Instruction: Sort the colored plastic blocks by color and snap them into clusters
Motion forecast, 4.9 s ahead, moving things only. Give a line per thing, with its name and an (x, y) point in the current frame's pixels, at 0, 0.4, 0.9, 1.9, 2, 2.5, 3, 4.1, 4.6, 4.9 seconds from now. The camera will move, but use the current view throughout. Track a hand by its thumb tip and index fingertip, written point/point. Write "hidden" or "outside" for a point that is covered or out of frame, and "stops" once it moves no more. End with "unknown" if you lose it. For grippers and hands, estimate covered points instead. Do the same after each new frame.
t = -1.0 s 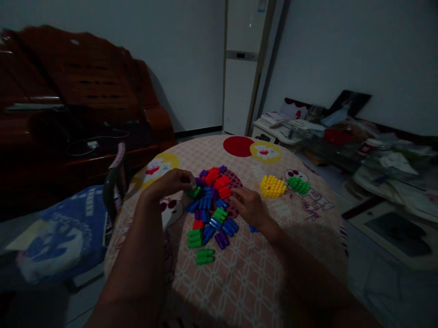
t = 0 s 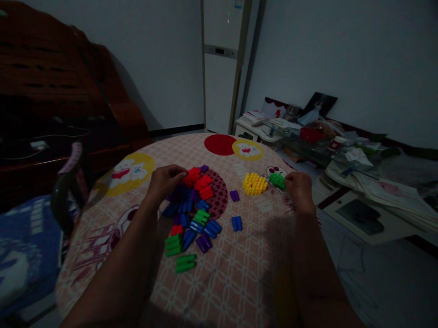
green plastic block: (201, 217) (201, 217) (201, 217) (298, 182) (295, 184) hidden hidden hidden hidden hidden
green plastic block: (173, 245) (173, 245) (173, 245) (173, 245) (173, 245) (173, 245) (168, 250) (286, 173) hidden hidden
left hand: (186, 174)/(186, 174) (177, 174)/(178, 174) (163, 177)/(165, 174) (166, 178)/(168, 177) stops
right hand: (288, 180)/(283, 180) (286, 184)/(282, 183) (207, 212)/(208, 213) (299, 181)/(300, 178) (296, 183)/(296, 182) (283, 173)/(280, 174) (165, 257)/(164, 243) (289, 171)/(287, 169) (300, 172)/(297, 175) unknown

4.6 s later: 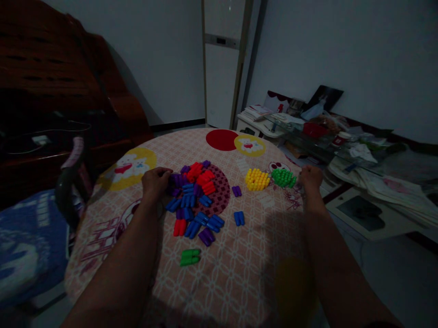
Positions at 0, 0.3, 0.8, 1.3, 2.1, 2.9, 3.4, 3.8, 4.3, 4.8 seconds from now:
green plastic block: (190, 257) (190, 257) (190, 257) (186, 265) (292, 186) (275, 177) (275, 173) hidden hidden hidden
left hand: (170, 172)/(172, 171) (170, 172)/(172, 171) (158, 172)/(163, 169) (148, 170)/(151, 168) (153, 172)/(154, 168) stops

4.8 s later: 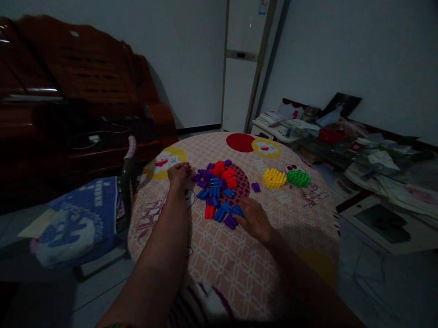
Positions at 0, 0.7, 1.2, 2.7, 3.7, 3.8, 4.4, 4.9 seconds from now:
blue plastic block: (238, 210) (274, 192) (289, 189) (313, 195) (318, 196) stops
blue plastic block: hidden hidden hidden (217, 182) (254, 183) (256, 187) (325, 197) (321, 200)
right hand: (233, 216)/(234, 210) (272, 194)/(272, 193) (287, 192)/(288, 194) (313, 201)/(313, 195) (251, 195)/(247, 185) (258, 191)/(253, 185) (323, 199)/(323, 194) (320, 203)/(321, 196)

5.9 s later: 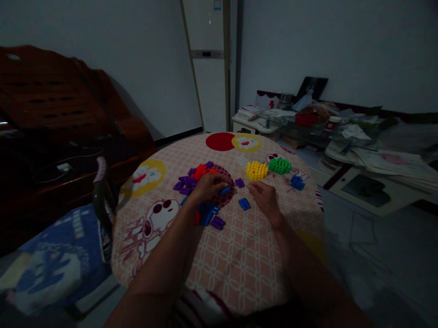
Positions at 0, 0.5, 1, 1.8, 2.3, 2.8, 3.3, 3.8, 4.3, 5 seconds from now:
blue plastic block: (244, 204) (244, 204) (245, 203) (244, 197) (266, 180) (293, 182) hidden hidden hidden hidden
blue plastic block: (225, 190) (245, 190) (293, 178) hidden hidden hidden hidden hidden hidden hidden
blue plastic block: hidden hidden hidden hidden hidden hidden hidden (220, 196) (234, 194) (269, 179)
left hand: (227, 185)/(228, 185) (244, 187)/(244, 186) (250, 204)/(254, 197) (243, 202)/(246, 199) (241, 189)/(240, 184) (228, 183)/(228, 180) (188, 192)/(183, 194) (216, 198)/(218, 192) (233, 195)/(235, 189) (234, 201)/(238, 193)
right hand: (249, 186)/(247, 189) (246, 189)/(247, 191) (292, 179)/(290, 179) (268, 180)/(266, 184) (271, 180)/(268, 179) (295, 184)/(291, 182) (276, 181)/(275, 182) (269, 183)/(267, 184) (233, 201)/(229, 187) (267, 184)/(270, 182)

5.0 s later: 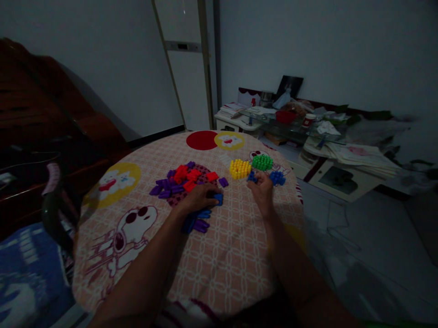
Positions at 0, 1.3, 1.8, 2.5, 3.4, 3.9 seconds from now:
blue plastic block: (252, 177) (272, 189) (278, 183) hidden hidden hidden
blue plastic block: (218, 198) (216, 198) (217, 199) (226, 203) (279, 186) (282, 185)
left hand: (217, 202)/(222, 193) (218, 204)/(218, 197) (217, 202)/(218, 196) (225, 201)/(224, 195) (216, 187)/(215, 186) (196, 176)/(194, 177)
right hand: (250, 182)/(253, 180) (273, 190)/(274, 188) (282, 183)/(279, 182) (226, 209)/(224, 204) (279, 188)/(280, 192) (280, 186)/(283, 190)

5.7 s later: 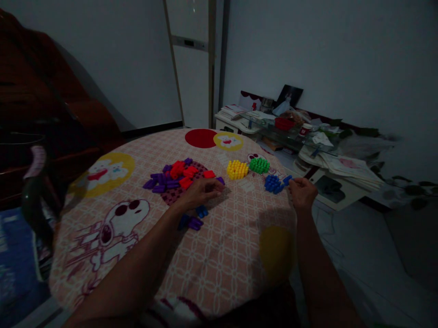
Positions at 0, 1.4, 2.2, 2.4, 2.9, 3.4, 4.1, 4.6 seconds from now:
blue plastic block: (202, 211) (203, 209) (274, 189) (273, 188) hidden hidden hidden hidden
blue plastic block: (183, 221) (183, 221) (183, 221) (183, 221) (183, 221) (183, 221) (214, 207) (268, 180)
left hand: (222, 195)/(223, 192) (204, 187)/(204, 185) stops
right hand: (290, 180)/(289, 182) (203, 219)/(194, 216) (277, 192)/(273, 189) (275, 191)/(271, 188) (260, 193)/(258, 193) (184, 234)/(184, 226) (219, 204)/(215, 206) (268, 174)/(265, 175)

